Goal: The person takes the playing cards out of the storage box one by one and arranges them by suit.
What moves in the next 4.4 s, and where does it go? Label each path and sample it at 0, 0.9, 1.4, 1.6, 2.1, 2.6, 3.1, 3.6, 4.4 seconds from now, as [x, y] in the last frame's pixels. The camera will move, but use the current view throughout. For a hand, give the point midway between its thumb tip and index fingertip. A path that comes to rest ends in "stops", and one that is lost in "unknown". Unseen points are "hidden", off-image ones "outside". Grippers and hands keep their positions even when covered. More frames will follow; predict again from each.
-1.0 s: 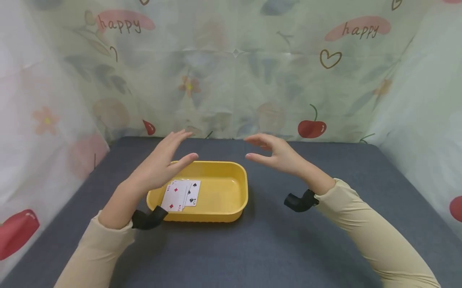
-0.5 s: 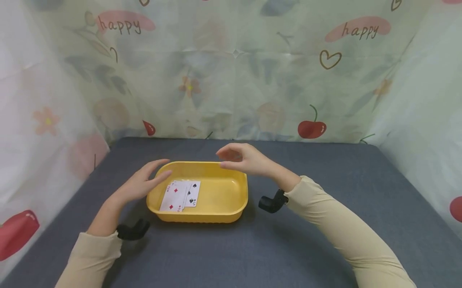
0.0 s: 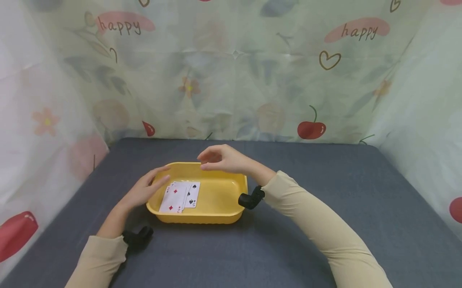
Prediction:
two of diamonds card: [173, 199] [173, 199] [173, 199] [173, 199] [174, 199] [169, 197] [185, 185] [212, 168] [254, 155]
right hand: [202, 164] [178, 177] [179, 189] [182, 189] [184, 190] [182, 186] [190, 168] [215, 155] [258, 145]

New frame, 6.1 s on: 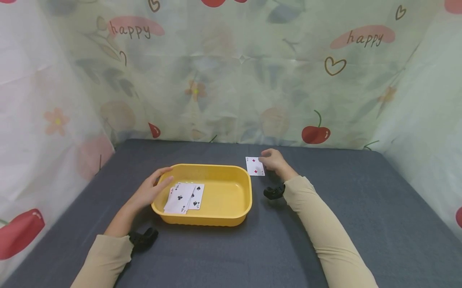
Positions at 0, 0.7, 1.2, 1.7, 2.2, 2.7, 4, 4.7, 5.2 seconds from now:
ace of clubs card: [180, 197] [180, 197] [180, 197] [180, 197] [180, 197] [180, 198] [201, 171] [246, 156] [274, 154]
right hand: [258, 156] [218, 153] [194, 172] [187, 183] [189, 188] [191, 191] [211, 167] [251, 149] [278, 146]

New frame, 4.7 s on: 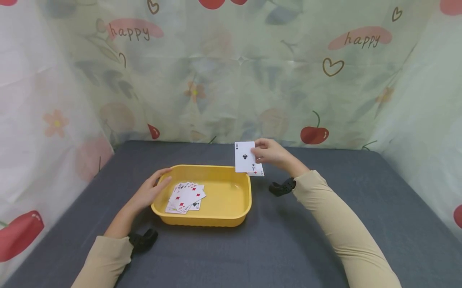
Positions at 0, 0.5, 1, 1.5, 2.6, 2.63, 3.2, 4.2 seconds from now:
ace of clubs card: [245, 157] [273, 155] [278, 162] stops
right hand: [250, 150] [277, 147] [284, 155] [285, 159] [222, 159] [220, 160] [195, 176] [188, 192]

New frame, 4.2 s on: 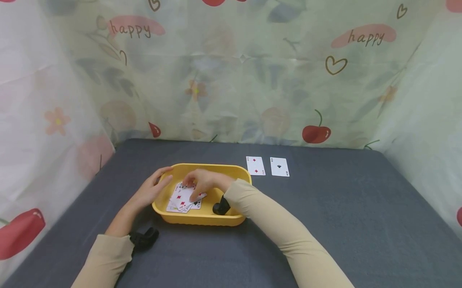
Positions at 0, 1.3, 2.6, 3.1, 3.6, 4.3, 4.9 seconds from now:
four of diamonds card: [188, 196] [198, 185] [258, 165] [261, 181] [260, 190] stops
right hand: [189, 191] [202, 176] [261, 159] [264, 174] [262, 184] [256, 170] [211, 174]

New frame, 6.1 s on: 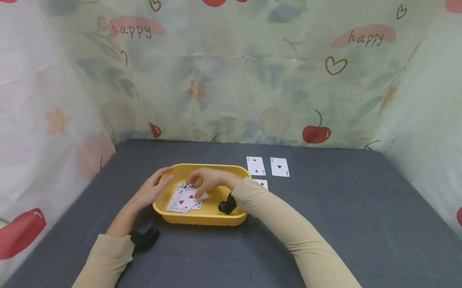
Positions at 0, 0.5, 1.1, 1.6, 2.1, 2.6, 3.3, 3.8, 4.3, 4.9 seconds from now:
three of hearts card: [191, 197] [192, 199] [196, 194] [212, 175] [242, 160] [277, 157] [301, 163] [302, 169] stops
right hand: [193, 189] [196, 195] [201, 185] [217, 168] [248, 155] [282, 154] [306, 160] [310, 164] [280, 151] [218, 165]

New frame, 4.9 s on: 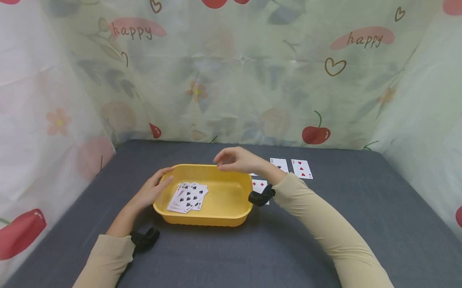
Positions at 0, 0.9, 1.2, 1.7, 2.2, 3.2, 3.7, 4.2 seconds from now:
seven of spades card: [191, 198] [191, 198] [190, 198] [195, 200] [200, 201] [238, 168] [280, 161] [314, 161]
right hand: [218, 165] [189, 189] [190, 193] [194, 195] [201, 191] [241, 158] [283, 154] [317, 155]

